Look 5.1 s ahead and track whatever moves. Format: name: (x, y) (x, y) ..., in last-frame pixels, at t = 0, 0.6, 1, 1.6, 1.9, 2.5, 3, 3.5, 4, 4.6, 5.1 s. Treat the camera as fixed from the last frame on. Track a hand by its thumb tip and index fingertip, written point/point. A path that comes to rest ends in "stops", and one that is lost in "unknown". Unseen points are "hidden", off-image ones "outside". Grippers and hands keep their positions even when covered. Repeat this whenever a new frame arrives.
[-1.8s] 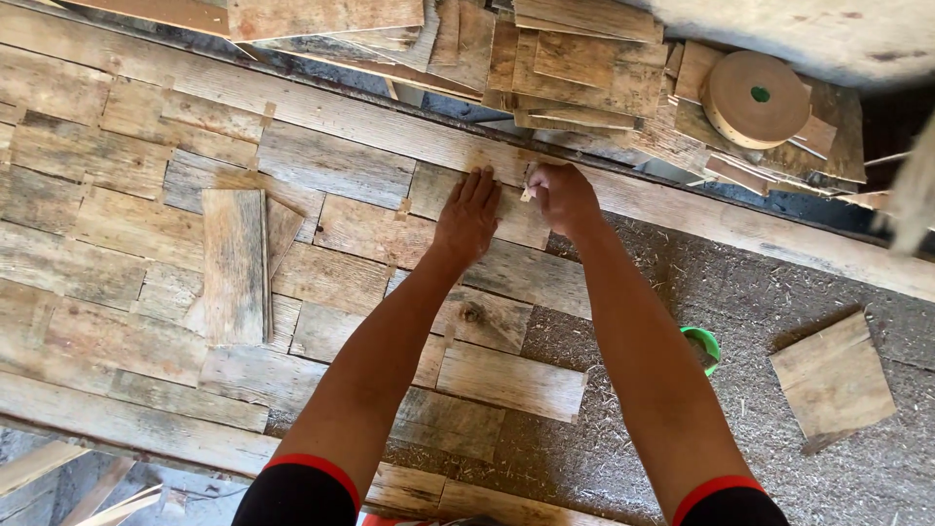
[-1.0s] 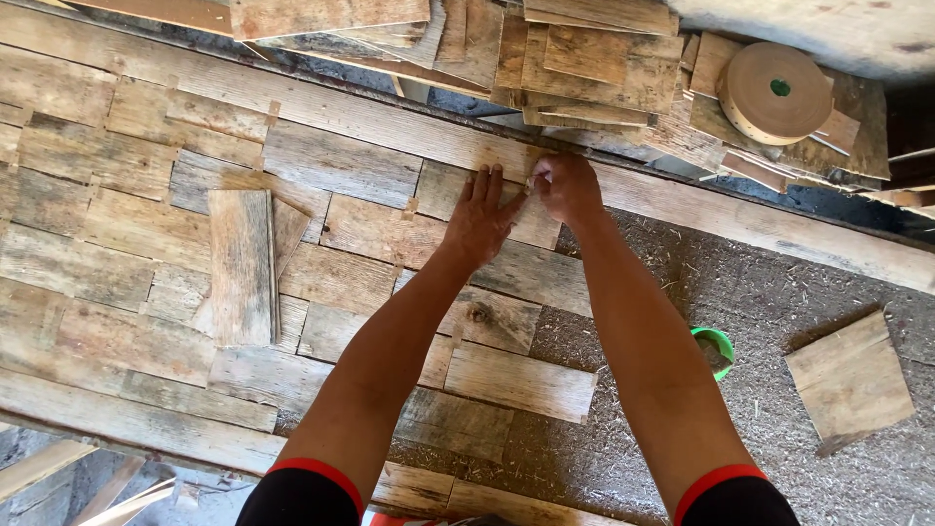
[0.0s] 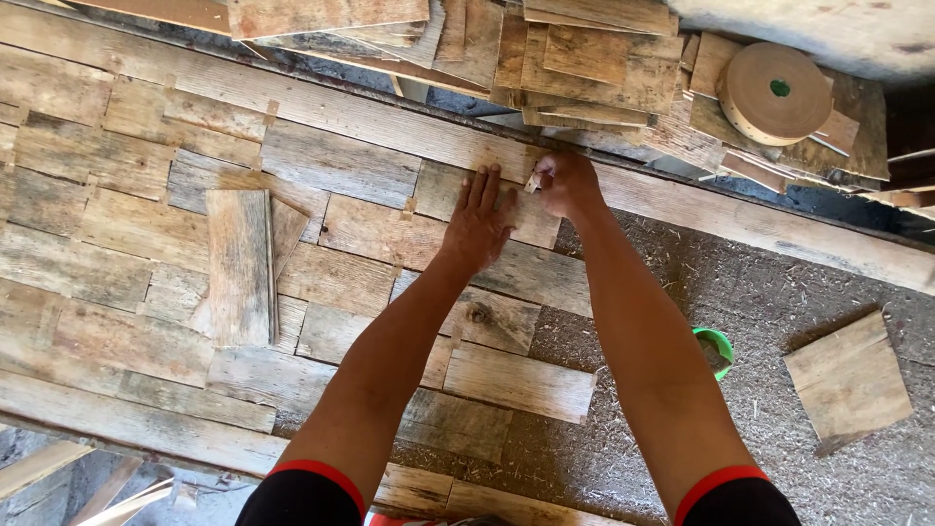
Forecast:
left hand: (515, 227)/(518, 183) (513, 228)/(524, 186) (514, 227)/(525, 184) (514, 227)/(523, 184) (514, 226)/(522, 183) (517, 226)/(504, 173) (516, 226)/(507, 173) (523, 219)/(509, 163) (532, 221)/(521, 168) (533, 217)/(518, 159) (528, 219)/(515, 169)
right hand: (543, 177)/(538, 177) (540, 180)/(534, 181) (532, 172)/(551, 168) (530, 166)/(553, 165) (525, 171)/(551, 165) (522, 191)/(549, 169) (608, 219)/(615, 211) (571, 425)/(575, 416) (550, 423)/(553, 416) (567, 431)/(568, 426) (659, 400)/(694, 398)

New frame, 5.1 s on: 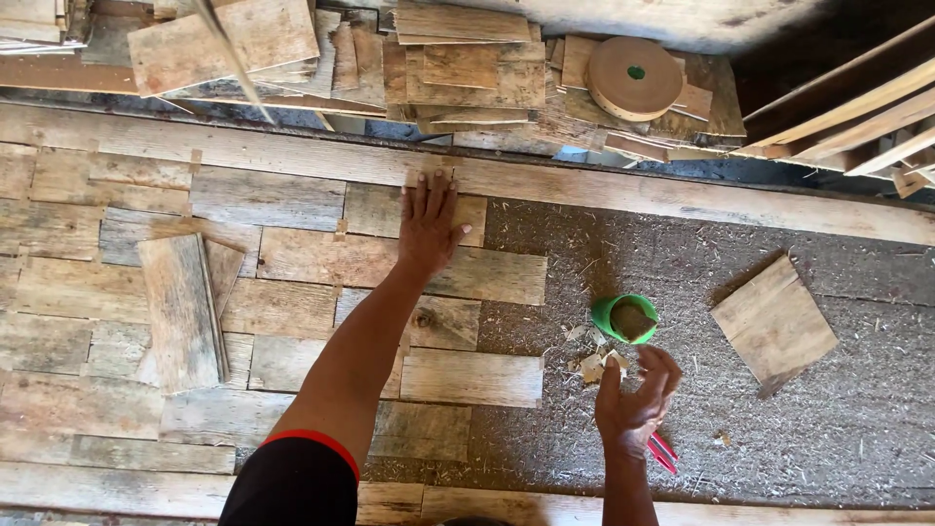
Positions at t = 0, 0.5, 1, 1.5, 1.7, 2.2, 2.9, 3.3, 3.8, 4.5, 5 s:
left hand: (470, 224)/(452, 182) (474, 226)/(450, 178) (460, 210)/(452, 188) (449, 193)/(458, 182) (451, 192)/(453, 184) (455, 201)/(454, 196) (455, 218)/(463, 191) (449, 216)/(465, 185) stops
right hand: (612, 360)/(639, 350) (605, 335)/(674, 322) (505, 241)/(500, 217) (496, 219)/(487, 194) (492, 219)/(488, 192) (491, 216)/(481, 193) (497, 217)/(477, 189) (497, 219)/(467, 190) (506, 218)/(494, 170) (603, 327)/(701, 316) (596, 308)/(675, 286)

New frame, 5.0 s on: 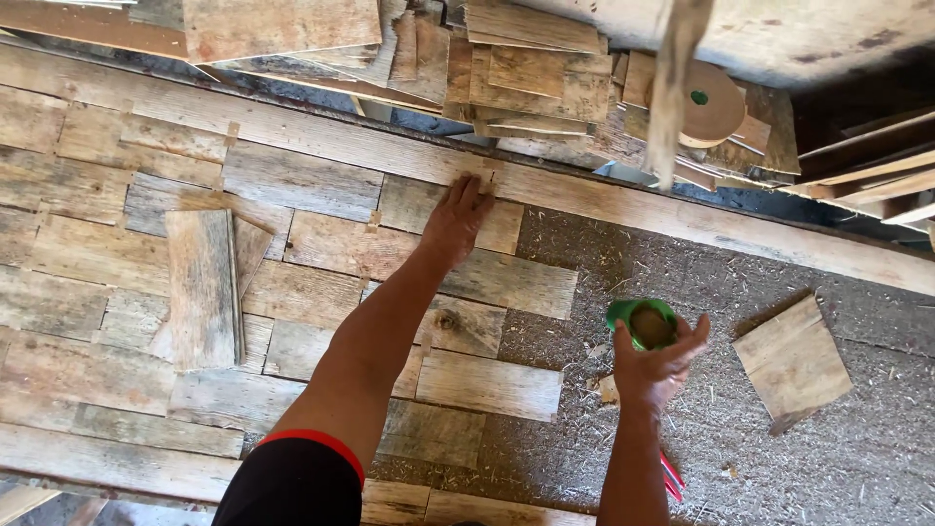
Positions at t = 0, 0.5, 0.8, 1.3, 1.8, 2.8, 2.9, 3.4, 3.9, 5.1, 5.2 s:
green plastic cup: (644, 324) (533, 196) (511, 176) (507, 180) (515, 170) stops
left hand: (471, 220)/(489, 192) (486, 213)/(478, 160) (486, 214)/(472, 153) (484, 209)/(468, 153) (453, 258)/(437, 225) outside outside outside outside/(559, 510) (619, 433)/(617, 416) (620, 429)/(617, 418)
right hand: (621, 326)/(709, 314) (513, 218)/(571, 159) (490, 199)/(530, 143) (493, 210)/(536, 139) (593, 355)/(620, 331) (660, 394)/(657, 383) (663, 386)/(661, 377) (669, 373)/(671, 371) (692, 390)/(696, 395) (706, 454)/(708, 447) (693, 453)/(694, 447)

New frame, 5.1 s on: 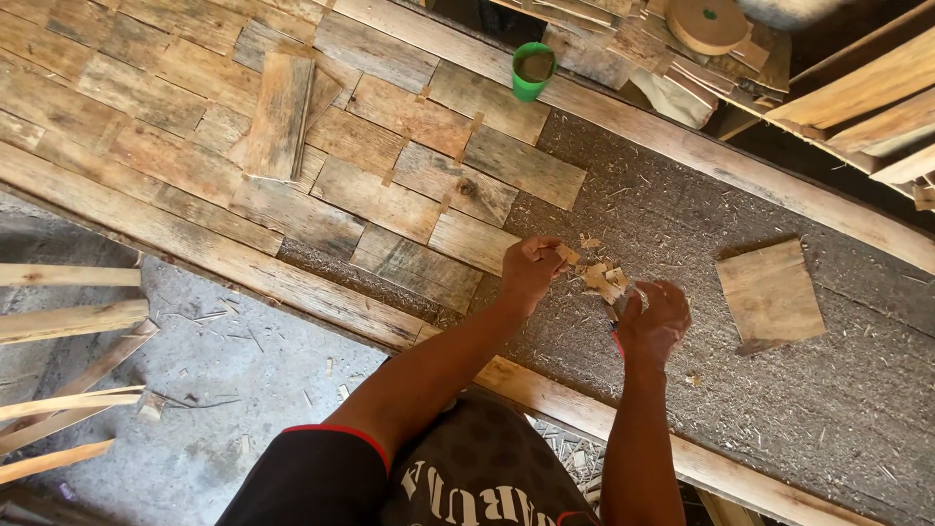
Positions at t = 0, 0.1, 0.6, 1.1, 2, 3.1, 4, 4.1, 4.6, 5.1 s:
small strip of brown paper tape: (567, 254) (568, 249) (538, 167) (510, 82) (523, 29) (519, 17) (508, 22) (507, 24) (487, 23) (422, 37)
left hand: (559, 250)/(561, 241) (560, 245)/(561, 240) (533, 166)/(532, 166) (509, 84)/(510, 80) (521, 27)/(484, 47) (513, 25)/(489, 10) (506, 33)/(485, 11) (506, 33)/(487, 12) (478, 37)/(459, 30) (406, 56)/(387, 53)
right hand: (636, 293)/(639, 286) (620, 275)/(622, 271) (548, 172)/(547, 171) (524, 84)/(525, 84) (527, 34)/(547, 32) (539, 25)/(551, 9) (519, 34)/(535, 35) (521, 35)/(535, 37) (505, 26)/(510, 27) (435, 38)/(438, 41)

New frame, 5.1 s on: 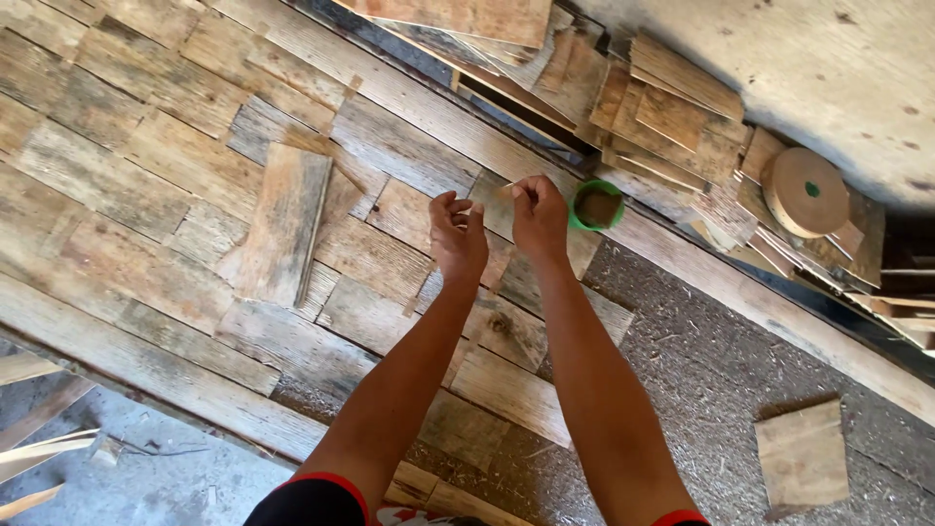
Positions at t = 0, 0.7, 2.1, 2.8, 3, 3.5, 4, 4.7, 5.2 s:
small strip of brown paper tape: (504, 191) (493, 174) (493, 170) (496, 165) (500, 164) (496, 152) stops
left hand: (479, 207)/(454, 194) (480, 221)/(477, 197) (476, 222)/(485, 183) (492, 219)/(477, 164) (493, 221)/(468, 158) (478, 216)/(450, 178) (453, 401)/(449, 378) (498, 510)/(496, 491) (505, 523)/(505, 504)
right hand: (516, 188)/(517, 189) (496, 162)/(499, 162) (489, 153)/(507, 156) (491, 157)/(510, 146) (485, 168)/(509, 151) (514, 263)/(519, 261) (591, 454)/(597, 438) (653, 414)/(665, 408) (652, 421)/(666, 418)

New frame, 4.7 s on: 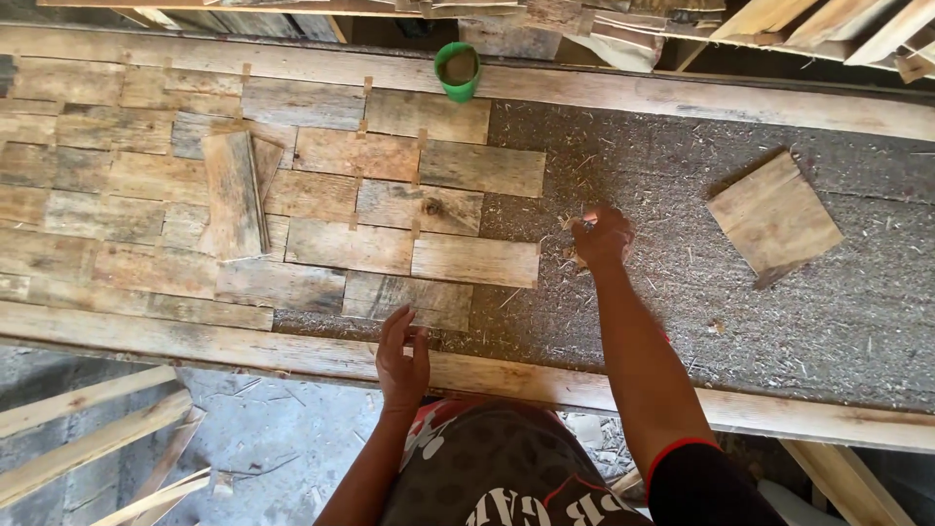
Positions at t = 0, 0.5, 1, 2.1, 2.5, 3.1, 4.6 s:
small strip of brown paper tape: hidden hidden hidden (488, 235) (481, 223) (459, 191) (434, 60)
left hand: (421, 330)/(412, 314) (430, 338)/(421, 321) (444, 334)/(435, 313) (482, 234)/(479, 227) (475, 225)/(469, 217) (450, 192)/(443, 172) (428, 53)/(398, 86)
right hand: (575, 226)/(587, 217) (575, 232)/(588, 224) (593, 232)/(601, 223) (506, 239)/(501, 235) (496, 228)/(499, 221) (469, 192)/(475, 188) (440, 59)/(446, 68)

